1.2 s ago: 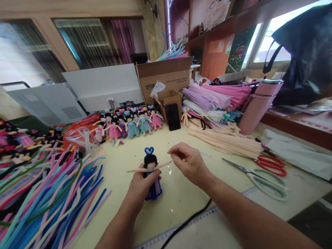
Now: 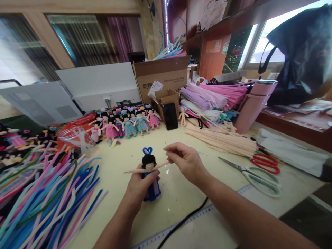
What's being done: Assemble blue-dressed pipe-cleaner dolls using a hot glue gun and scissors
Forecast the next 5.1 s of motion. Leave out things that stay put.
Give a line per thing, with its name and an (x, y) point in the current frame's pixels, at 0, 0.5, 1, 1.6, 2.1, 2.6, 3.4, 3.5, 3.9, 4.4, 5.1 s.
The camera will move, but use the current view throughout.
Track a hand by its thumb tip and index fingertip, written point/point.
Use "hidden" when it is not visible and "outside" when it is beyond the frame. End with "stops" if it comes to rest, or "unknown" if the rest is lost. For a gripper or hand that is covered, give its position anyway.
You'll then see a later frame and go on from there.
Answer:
blue-dressed pipe-cleaner doll: (150, 178) (152, 180) (160, 181) stops
left hand: (160, 170)/(156, 165) (162, 173)/(158, 167) (168, 177)/(164, 174) (168, 177)/(165, 173) (168, 178)/(165, 174) (168, 177)/(165, 170) (168, 178)/(165, 172) stops
right hand: (168, 154)/(164, 152) (165, 158)/(160, 153) (163, 158)/(160, 154) (164, 159)/(163, 153) (164, 158)/(163, 160) (167, 153)/(168, 152) (161, 158)/(161, 156) (161, 158)/(161, 156) (162, 156)/(161, 153) (162, 157)/(163, 156) (159, 159)/(159, 155)

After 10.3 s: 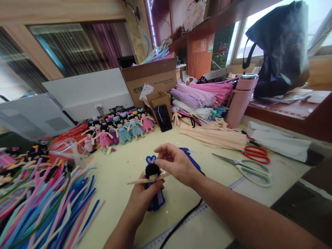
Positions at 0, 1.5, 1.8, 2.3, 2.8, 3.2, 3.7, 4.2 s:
blue-dressed pipe-cleaner doll: (154, 185) (146, 193) (134, 190) (131, 186) (133, 186) stops
red-handled scissors: (251, 152) hidden (146, 204) (144, 175) (147, 174) (149, 174) stops
left hand: (164, 179)/(160, 173) (152, 180)/(148, 164) (142, 177)/(140, 164) (139, 174)/(137, 168) (141, 175)/(140, 167) stops

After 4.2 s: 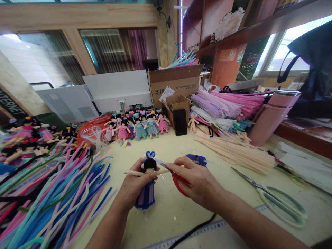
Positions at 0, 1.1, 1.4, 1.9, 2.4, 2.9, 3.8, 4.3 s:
blue-dressed pipe-cleaner doll: (148, 181) (151, 182) (151, 182) (149, 181) (149, 180) (144, 173) (151, 224) outside
red-handled scissors: (174, 174) (174, 173) (175, 173) (175, 171) (175, 171) (243, 164) (257, 166) (289, 199)
left hand: (158, 173)/(155, 165) (161, 175)/(158, 167) (162, 176)/(158, 168) (159, 173)/(154, 163) (156, 170)/(153, 161) (148, 167)/(145, 158) (159, 215)/(154, 190) outside/(173, 241)
right hand: (178, 177)/(165, 166) (179, 178)/(165, 165) (179, 178)/(165, 166) (180, 176)/(167, 163) (180, 175)/(166, 162) (243, 170)/(234, 157) (246, 167)/(237, 161) outside

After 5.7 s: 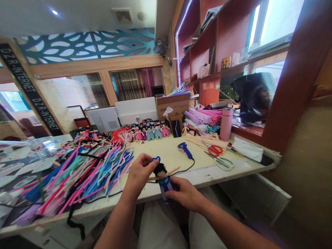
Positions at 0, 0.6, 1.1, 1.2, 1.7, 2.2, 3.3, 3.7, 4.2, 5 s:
left hand: (160, 160)/(153, 163) (147, 159)/(150, 162) (159, 164)/(153, 160) (158, 164)/(153, 160) (157, 164)/(153, 158) (149, 159)/(149, 157) (152, 158)/(151, 155) (151, 158)/(152, 158) (149, 159)/(150, 157) (149, 161)/(149, 162)
right hand: (167, 196)/(170, 193) (166, 193)/(169, 190) (166, 200)/(168, 197) (166, 200)/(169, 197) (167, 200)/(171, 197) (166, 199)/(168, 195) (167, 200)/(167, 196) (167, 200)/(167, 197) (168, 199)/(168, 195) (174, 189)/(172, 185)

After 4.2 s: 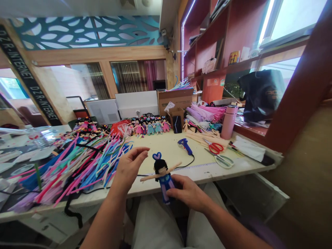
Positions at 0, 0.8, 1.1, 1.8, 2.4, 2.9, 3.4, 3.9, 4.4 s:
blue-dressed pipe-cleaner doll: (164, 179) (169, 175) (176, 172) (184, 178) (182, 176) (178, 165) (165, 175) (169, 174) (163, 172)
left hand: (149, 153)/(150, 151) (150, 155)/(148, 156) (147, 170)/(149, 166) (164, 205)/(167, 192) (154, 195)/(153, 190) (141, 175)/(139, 186) (169, 176)/(171, 171) (166, 173)/(171, 168) (165, 166)/(170, 169)
right hand: (167, 194)/(167, 190) (173, 185)/(171, 180) (191, 171)/(182, 163) (198, 171)/(192, 165) (195, 171)/(189, 164) (181, 177)/(180, 170) (166, 189)/(166, 184) (167, 192)/(164, 185) (169, 181)/(166, 190)

